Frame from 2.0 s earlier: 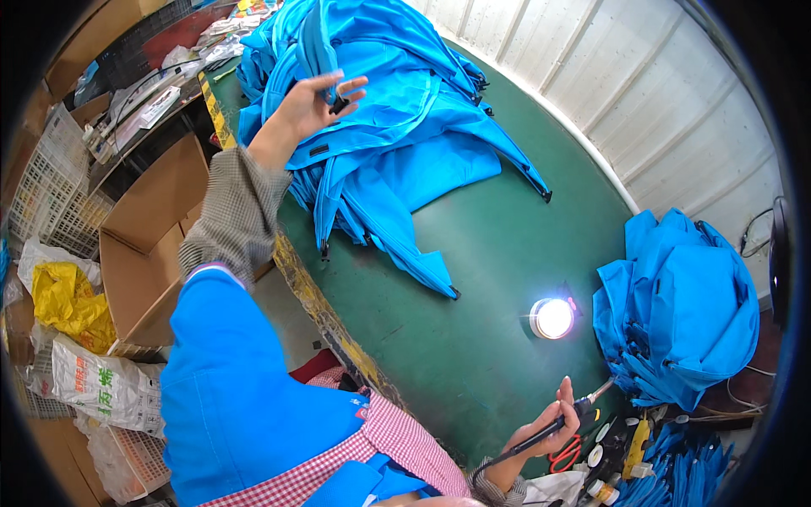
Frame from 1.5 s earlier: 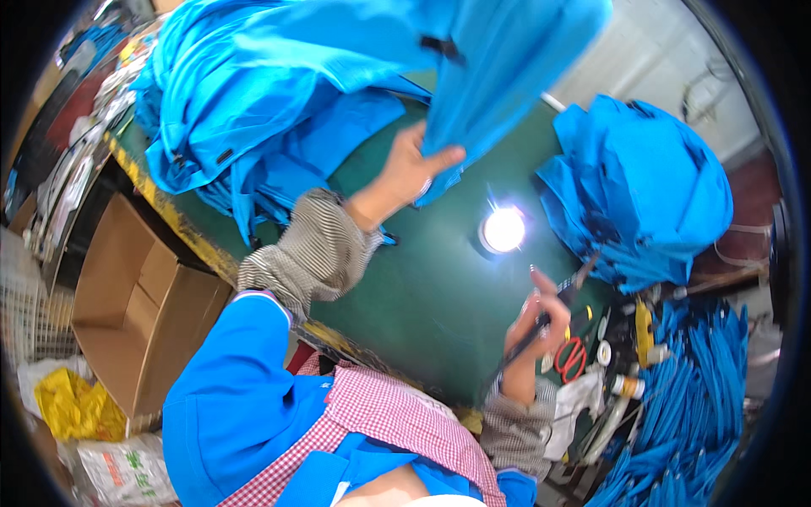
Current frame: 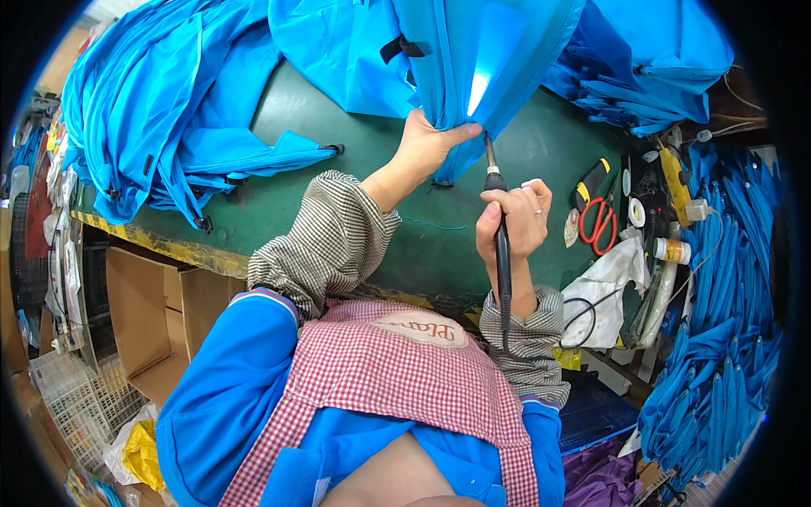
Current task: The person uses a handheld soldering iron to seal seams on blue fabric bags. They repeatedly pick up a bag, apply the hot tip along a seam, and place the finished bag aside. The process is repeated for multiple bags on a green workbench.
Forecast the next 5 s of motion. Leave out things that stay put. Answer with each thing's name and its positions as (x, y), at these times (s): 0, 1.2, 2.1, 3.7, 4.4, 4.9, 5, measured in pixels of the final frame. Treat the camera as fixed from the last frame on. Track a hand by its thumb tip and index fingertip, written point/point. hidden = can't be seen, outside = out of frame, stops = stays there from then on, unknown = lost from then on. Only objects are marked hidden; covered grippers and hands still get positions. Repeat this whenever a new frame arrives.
black soldering iron: (497, 196) (527, 176) (568, 212) hidden (552, 27) (532, 34) (551, 44)
blue fabric bag with bear print: (456, 57) (480, 73) (498, 83) hidden (477, 50) (512, 68) (502, 65)
left hand: (479, 128)/(471, 110) (472, 126)/(481, 102) (500, 126)/(493, 106) unknown
right hand: (489, 196)/(488, 193) (492, 144)/(530, 142) (561, 242)/(562, 212) unknown

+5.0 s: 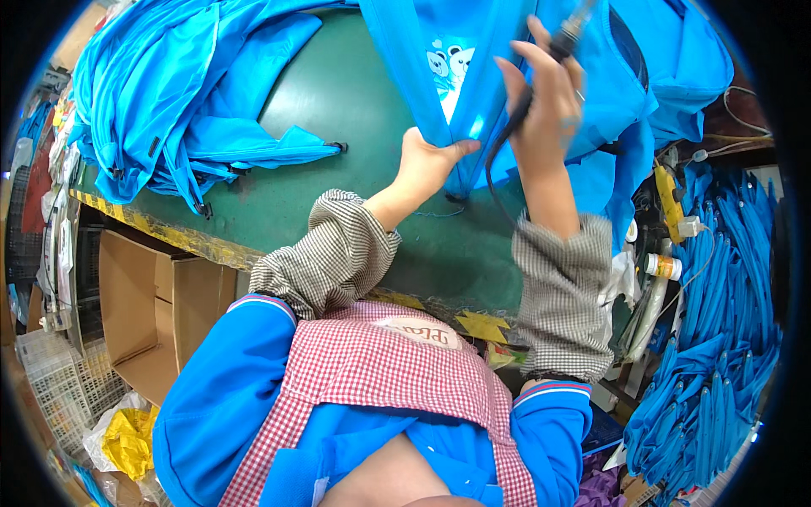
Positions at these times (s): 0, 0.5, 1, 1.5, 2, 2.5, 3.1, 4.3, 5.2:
black soldering iron: (555, 57) (491, 212) (554, 127) (514, 210) (494, 206) (637, 253) (634, 263) (546, 116) (566, 88)
blue fabric bag with bear print: (507, 76) (526, 96) (528, 92) (544, 92) (541, 90) (582, 27) (623, 25) (683, 56) (683, 56)
blue fabric bag with bear print: hidden hidden hidden hidden hidden (249, 7) (249, 7) outside (426, 50)
left hand: (479, 146)/(470, 124) (477, 136)/(470, 116) (442, 115)/(412, 87) (475, 115)/(466, 101) (472, 109)/(464, 96) (558, 26)/(556, 23) (670, 124)/(678, 91) (373, 61)/(357, 36) (465, 131)/(459, 103)
right hand: (509, 68)/(531, 49) (485, 211)/(485, 207) (508, 118)/(531, 108) (512, 221)/(510, 202) (495, 210)/(496, 201) (590, 225)/(621, 229) (625, 257)/(623, 256) (497, 96)/(516, 99) (506, 79)/(540, 85)

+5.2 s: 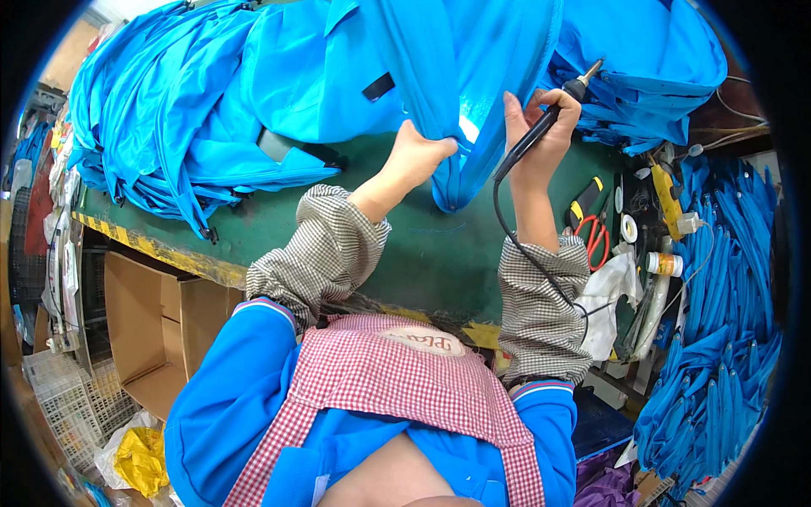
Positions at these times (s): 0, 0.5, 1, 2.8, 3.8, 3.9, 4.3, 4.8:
black soldering iron: (563, 101) (548, 211) (501, 210) (508, 241) (648, 82) (693, 86) (660, 50) (563, 78)
blue fabric bag with bear print: (424, 70) (438, 83) (443, 90) (477, 92) (761, 258) (695, 142) (558, 58) (441, 82)
left hand: (465, 148)/(458, 120) (480, 156)/(470, 130) (484, 154)/(475, 135) (476, 148)/(473, 121) unknown
right hand: (504, 96)/(537, 100) (537, 212)/(544, 187) (503, 216)/(501, 215) (513, 247)/(513, 231) (601, 111)/(623, 133) (648, 87)/(670, 107) (601, 52)/(629, 68) (511, 81)/(513, 62)

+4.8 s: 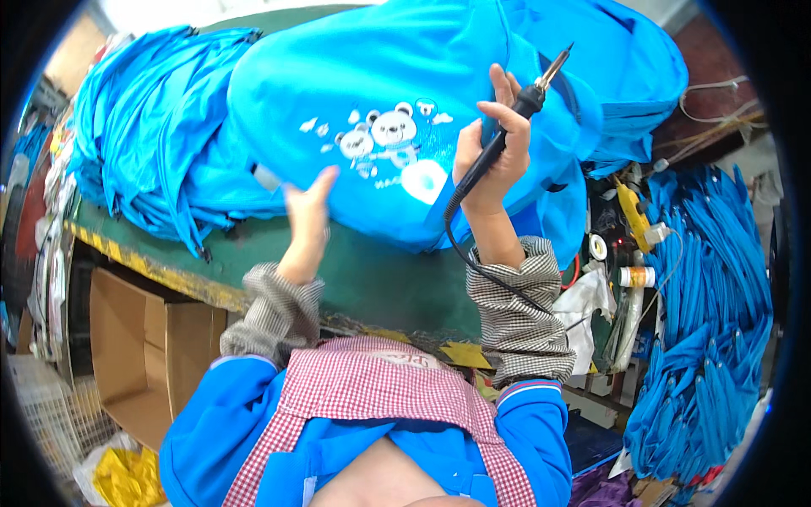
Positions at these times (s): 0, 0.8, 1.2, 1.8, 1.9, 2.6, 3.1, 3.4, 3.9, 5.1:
black soldering iron: (520, 112) (499, 101) (457, 250) (511, 171) (505, 156) (453, 246) (555, 270) (618, 316) (589, 275) (552, 252)
blue fabric bag with bear print: (418, 120) (463, 137) (461, 149) (435, 160) (442, 160) (473, 151) (553, 146) (597, 104) (647, 91) (574, 51)
left hand: (335, 167)/(302, 153) (439, 187)/(432, 163) (442, 186)/(435, 164) (418, 173)/(397, 149) (411, 168)/(391, 145) (446, 163)/(443, 147) (483, 214)/(471, 191) (536, 29)/(524, 25) (622, 125)/(617, 113) (233, 173)/(211, 155)
right hand: (477, 118)/(477, 101) (459, 114)/(467, 99) (454, 257)/(450, 250) (464, 174)/(480, 163) (468, 159)/(486, 148) (450, 251)/(445, 242) (551, 295)/(557, 273) (608, 333)/(617, 313) (584, 294)/(588, 281) (560, 268)/(557, 248)

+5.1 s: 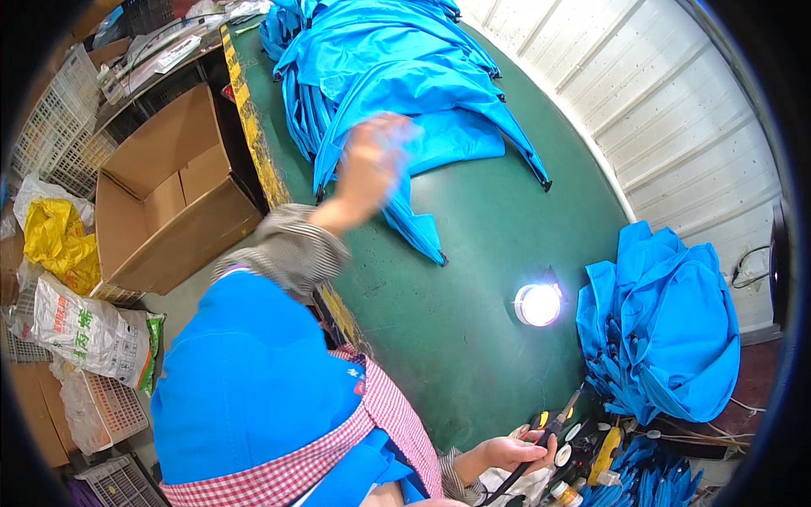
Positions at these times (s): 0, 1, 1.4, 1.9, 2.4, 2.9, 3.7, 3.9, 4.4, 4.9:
black soldering iron: (547, 435) (575, 375) (604, 325) (607, 335) (604, 336) (514, 384) (527, 365) (527, 371) (531, 377) (555, 403)
blue fabric bag with bear print: (387, 82) (561, 160) (533, 210) (529, 239) (532, 244) (528, 249) (534, 256) (537, 257) (543, 272) (550, 276)
left hand: (408, 170)/(410, 139) (569, 251)/(580, 218) (530, 312)/(529, 286) (531, 316)/(534, 289) (534, 329)/(540, 303) (536, 330)/(540, 301) (548, 322)/(555, 294) (545, 327)/(556, 292) (545, 339)/(559, 302) (546, 346)/(563, 312)
right hand: (544, 450)/(552, 434) (563, 363)/(568, 358) (575, 294)/(594, 315) (577, 305)/(594, 322) (577, 311)/(594, 323) (512, 388)/(513, 380) (528, 332)/(545, 343) (527, 338)/(545, 349) (531, 343)/(549, 356) (537, 383)/(561, 387)

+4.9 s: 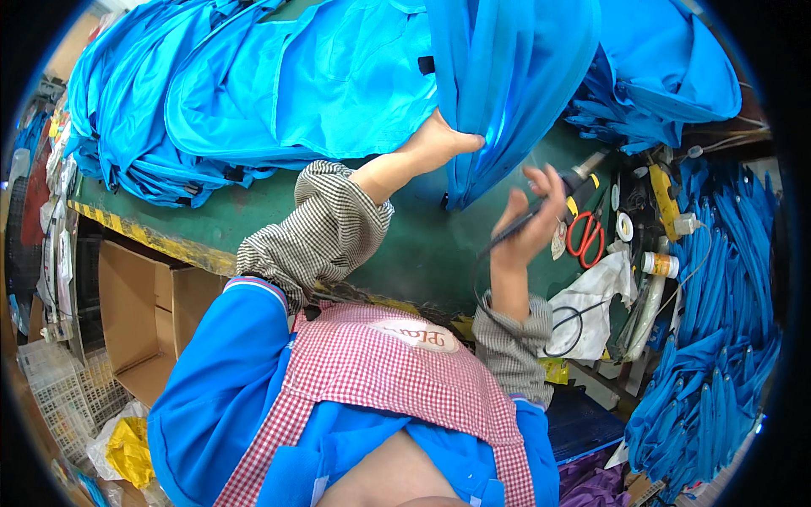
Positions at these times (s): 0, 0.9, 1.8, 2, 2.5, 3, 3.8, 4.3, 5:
black soldering iron: (556, 194) (554, 123) (731, 180) hidden (588, 62) (549, 22) (522, 16) (504, 209) (511, 208)
blue fabric bag with bear print: (444, 76) (460, 77) (480, 63) (448, 28) (508, 93) (486, 62) (492, 74) (509, 89) (504, 94)
left hand: (494, 142)/(484, 95) (491, 204)/(493, 164) outside unknown
right hand: (514, 188)/(549, 171) (517, 132)/(526, 126) (693, 114)/(706, 155) unknown

